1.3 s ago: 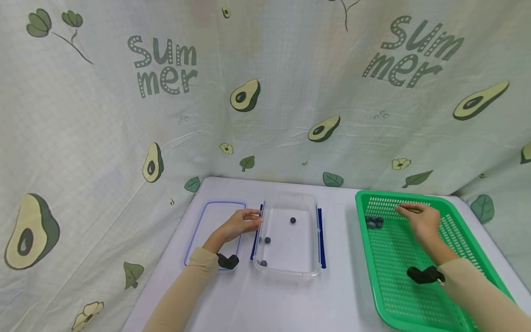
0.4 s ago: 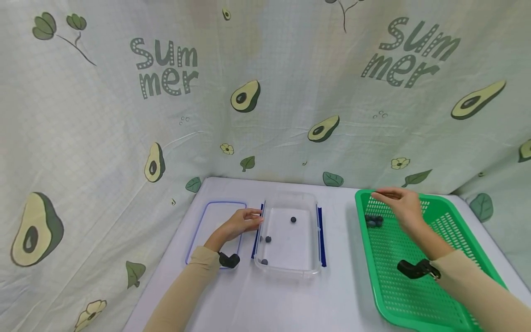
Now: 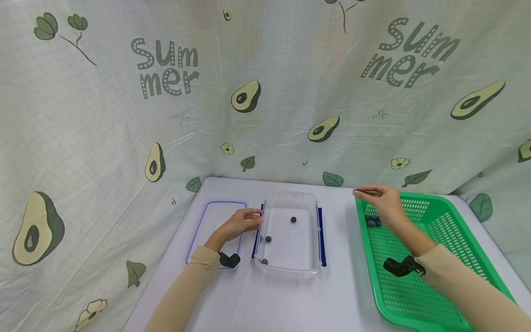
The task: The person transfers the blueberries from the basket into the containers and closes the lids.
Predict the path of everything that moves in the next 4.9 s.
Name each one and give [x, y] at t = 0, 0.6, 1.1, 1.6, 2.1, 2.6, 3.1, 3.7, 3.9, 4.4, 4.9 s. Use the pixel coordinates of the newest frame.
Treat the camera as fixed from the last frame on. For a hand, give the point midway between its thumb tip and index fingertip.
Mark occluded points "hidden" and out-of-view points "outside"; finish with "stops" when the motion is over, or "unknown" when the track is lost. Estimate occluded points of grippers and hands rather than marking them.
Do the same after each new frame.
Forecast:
dark blueberry: [355, 192] [337, 193] [318, 202] [311, 209] [298, 234] stops
right hand: [361, 192] [342, 194] [322, 203] [315, 210] [313, 213] [331, 200] [363, 195] [385, 206] [387, 211] [386, 221] [385, 223]

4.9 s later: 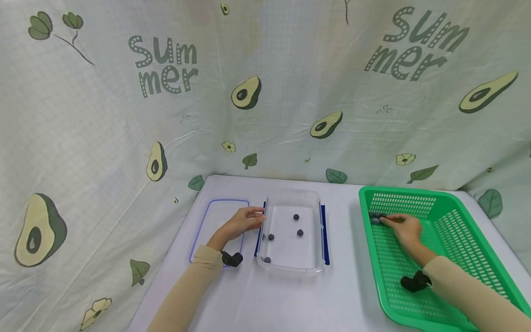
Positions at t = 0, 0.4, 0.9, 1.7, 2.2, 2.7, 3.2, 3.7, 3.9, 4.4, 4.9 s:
dark blueberry: [382, 219] [383, 220] [383, 212] [367, 191] [337, 193] [315, 203] [308, 209] [304, 217] [303, 218] [270, 249] [270, 249]
right hand: [390, 221] [391, 221] [391, 211] [374, 191] [342, 192] [319, 202] [311, 209] [307, 217] [306, 220] [307, 217] [322, 203]

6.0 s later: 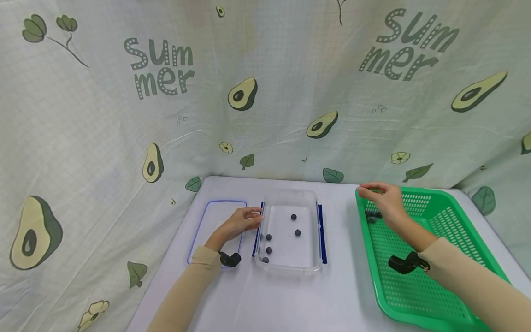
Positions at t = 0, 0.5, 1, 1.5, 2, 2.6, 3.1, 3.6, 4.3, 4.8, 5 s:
pale blue blueberry: [372, 219] [372, 219] [372, 219] [372, 219] [370, 219] [370, 219] [374, 215] [380, 201] [377, 192] [365, 191] [356, 192]
right hand: [364, 189] [379, 195] [383, 205] [383, 216] [381, 219] [380, 219] [383, 216] [387, 201] [385, 192] [372, 191] [365, 192]

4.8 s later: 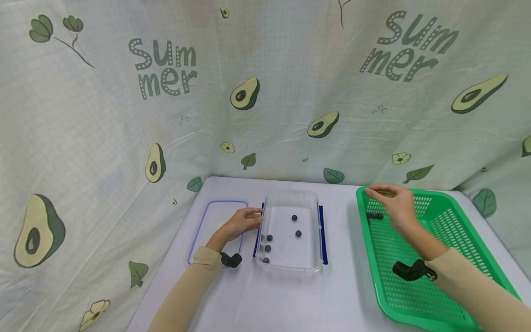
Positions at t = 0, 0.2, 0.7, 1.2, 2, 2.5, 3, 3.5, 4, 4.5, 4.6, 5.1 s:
pale blue blueberry: [367, 190] [358, 191] [339, 193] [316, 202] [299, 218] [292, 252] stops
right hand: [373, 190] [366, 191] [345, 192] [321, 202] [303, 219] [303, 223] [322, 208] [356, 196] [374, 197] [376, 211] [377, 214] [375, 220]

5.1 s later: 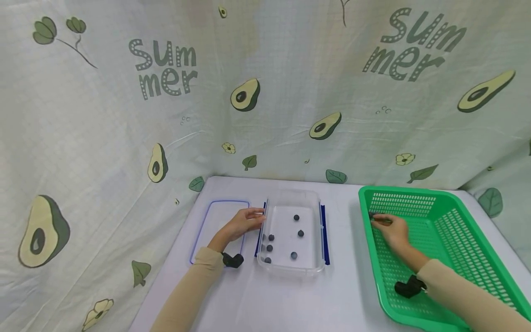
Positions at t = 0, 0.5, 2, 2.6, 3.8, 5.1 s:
dark blueberry: [373, 218] [372, 220] [364, 200] [342, 198] [304, 214] [276, 241]
right hand: [378, 222] [376, 225] [370, 200] [348, 198] [307, 215] [327, 209]

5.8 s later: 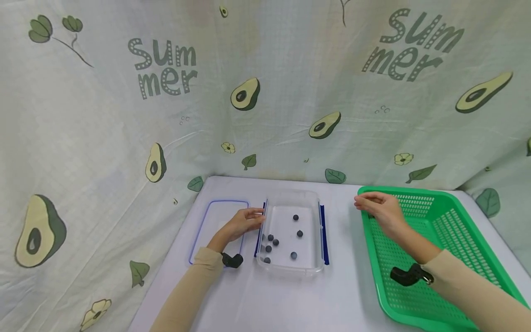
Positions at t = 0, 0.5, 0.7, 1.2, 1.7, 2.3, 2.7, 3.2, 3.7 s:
right hand: [360, 199] [376, 199] [378, 200] [388, 202] [389, 210] [387, 216] [388, 215] [392, 210] [388, 207]

